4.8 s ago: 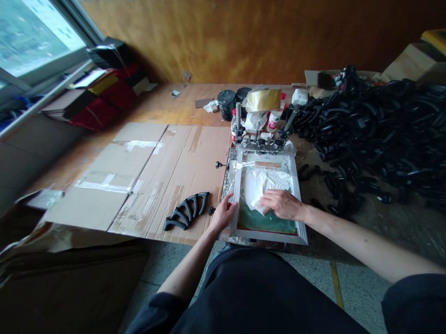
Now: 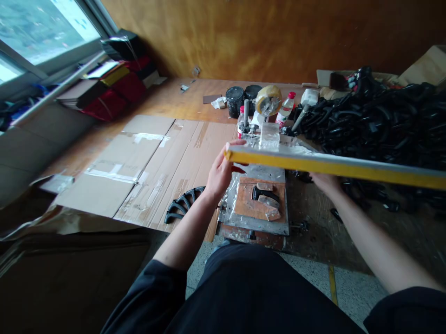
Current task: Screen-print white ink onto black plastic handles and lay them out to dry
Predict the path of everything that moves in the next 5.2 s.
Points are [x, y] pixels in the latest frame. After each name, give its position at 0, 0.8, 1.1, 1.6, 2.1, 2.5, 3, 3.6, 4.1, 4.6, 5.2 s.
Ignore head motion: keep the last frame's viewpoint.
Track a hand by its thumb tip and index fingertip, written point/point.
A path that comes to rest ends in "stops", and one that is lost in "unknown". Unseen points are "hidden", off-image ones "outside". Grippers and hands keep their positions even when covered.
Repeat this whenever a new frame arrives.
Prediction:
yellow-edged screen printing frame: [307, 160] [272, 139] stops
black plastic handle: [173, 217] [173, 217] [173, 217] [173, 217] [173, 217] [174, 209] [177, 206] [178, 200] [174, 197] stops
black plastic handle: [265, 194] [177, 221] [162, 231] [157, 227] [155, 218] [156, 216] [158, 208] [160, 201] [158, 200] stops
black plastic handle: [177, 209] [177, 209] [177, 209] [176, 205] [176, 201] [200, 170] [210, 169] stops
row of black plastic handles: [188, 199] [188, 199] [188, 199] [188, 199] [188, 199] [188, 199] [190, 198] [188, 194] [187, 192] stops
left hand: [230, 144]/[244, 146] [189, 214]/[197, 220] [172, 224]/[179, 232] [174, 220]/[180, 231] [172, 214]/[175, 226] [172, 215]/[173, 226] [174, 211]/[171, 220] [175, 204]/[173, 215] [193, 204]/[187, 196] [194, 200]/[188, 195] [196, 198]/[189, 195]
right hand: [302, 164]/[302, 167] [203, 219]/[202, 217] [188, 213]/[186, 212] [179, 215]/[178, 213] [175, 209]/[176, 209] [197, 176]/[198, 176] [206, 196]/[207, 196] [202, 203]/[203, 196] stops

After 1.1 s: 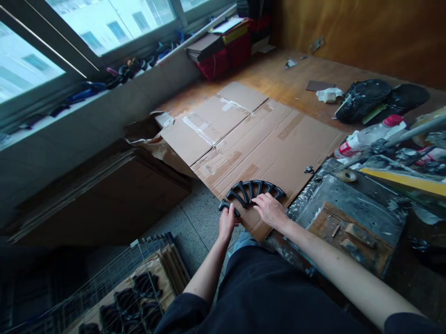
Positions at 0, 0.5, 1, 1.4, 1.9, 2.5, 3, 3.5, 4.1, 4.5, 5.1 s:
black plastic handle: [235, 196] [235, 196] [235, 196] [235, 189] [239, 188] [242, 182] [241, 179] [241, 179] [242, 177] [242, 177] [244, 173]
black plastic handle: [229, 208] [225, 201] [225, 191] [226, 190] [231, 184] [234, 179] [235, 177] [235, 176] [235, 175] [235, 174] [238, 169]
black plastic handle: [242, 191] [241, 188] [242, 184] [277, 166] [286, 169] stops
row of black plastic handles: [259, 189] [259, 189] [259, 189] [259, 189] [257, 189] [256, 184] [256, 181] [256, 180] stops
left hand: [233, 204]/[235, 213] [235, 201]/[236, 213] [235, 194]/[233, 205] [234, 194]/[231, 204] [237, 192]/[232, 199] [241, 186]/[235, 194] [258, 197]/[255, 186] [261, 194]/[255, 184] stops
right hand: [256, 206]/[252, 203] [242, 199]/[240, 196] [241, 192]/[240, 191] [273, 172]/[272, 170] [275, 198]/[274, 197] [267, 201]/[267, 194] stops

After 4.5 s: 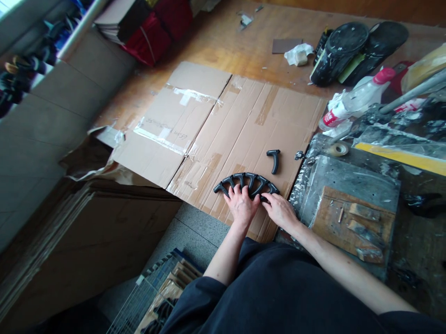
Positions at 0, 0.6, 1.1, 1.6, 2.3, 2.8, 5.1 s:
black plastic handle: [230, 183] [231, 177] [231, 175] [230, 173] [232, 173] [232, 173] hidden
black plastic handle: [221, 188] [222, 182] [221, 180] [222, 178] [222, 177] [221, 178] hidden
row of black plastic handles: [247, 182] [247, 179] [246, 178] [246, 176] [247, 176] [247, 176] [256, 90]
right hand: [264, 202]/[262, 195] [264, 203]/[262, 195] [264, 203]/[262, 195] [264, 202]/[261, 195] [264, 202]/[261, 194] [265, 201]/[262, 194] [402, 257]/[384, 243]

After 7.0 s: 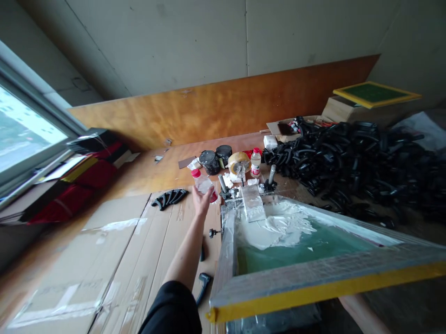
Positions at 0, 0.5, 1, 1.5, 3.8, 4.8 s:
black plastic handle: [203, 252] [203, 252] [203, 252] [203, 252] [195, 246] [227, 315]
clear bottle with red cap: [203, 185] [233, 295] [256, 293] [255, 295] [221, 188] [221, 188]
white wiping cloth: hidden [277, 268] [281, 283] [286, 282] hidden [248, 294]
left hand: [213, 187]/[204, 185] [233, 315]/[224, 291] [253, 311]/[247, 289] [251, 309]/[246, 288] [202, 249]/[198, 250] [243, 316]/[243, 315]

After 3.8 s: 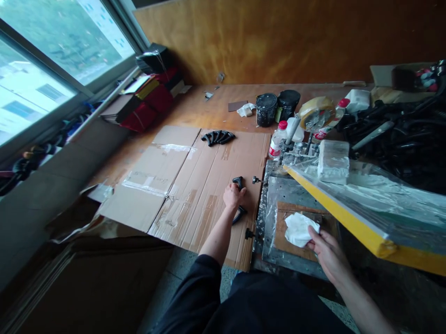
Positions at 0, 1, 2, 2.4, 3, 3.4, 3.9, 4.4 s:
black plastic handle: [238, 184] [264, 242] [226, 214] stops
black plastic handle: [239, 214] [239, 214] [238, 214] [272, 238] [269, 248] [272, 249] [279, 247] [290, 265]
white wiping cloth: hidden [284, 236] [306, 240] [295, 225] [282, 239] [281, 239] [317, 246] [286, 227]
left hand: [244, 189]/[239, 188] [274, 248]/[273, 247] [237, 218]/[232, 213] [269, 244]/[267, 239] [276, 253]/[272, 252] [278, 254]/[273, 251] [279, 255]/[276, 247] [286, 272]/[284, 259]

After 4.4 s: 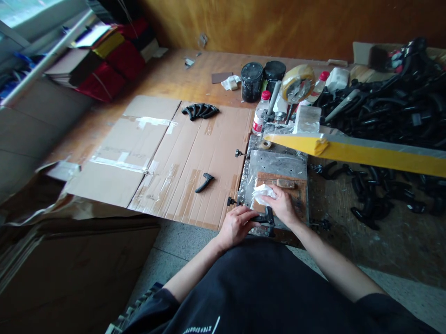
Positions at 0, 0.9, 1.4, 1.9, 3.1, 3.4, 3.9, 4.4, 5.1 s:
black plastic handle: [206, 183] [219, 179] [310, 205] [356, 198] [341, 150] [340, 152] [373, 132] hidden hidden
black plastic handle: [263, 218] [223, 188] [305, 219] [348, 211] [338, 159] [338, 159] [376, 140] hidden hidden
white wiping cloth: [263, 193] [279, 190] [306, 188] [314, 133] [303, 127] stops
left hand: [259, 223]/[258, 215] [222, 193]/[221, 189] [298, 224]/[298, 218] [340, 217]/[339, 210] [331, 165]/[331, 161] [333, 168]/[329, 161] [368, 138]/[361, 136] [383, 81]/[373, 85] [400, 98]/[381, 107]
right hand: [262, 196]/[263, 189] [278, 190]/[281, 184] [313, 178]/[312, 171] [326, 141]/[324, 128] [345, 113]/[345, 101] [367, 126]/[362, 119] [427, 132]/[415, 127] outside [437, 113]/[426, 109]

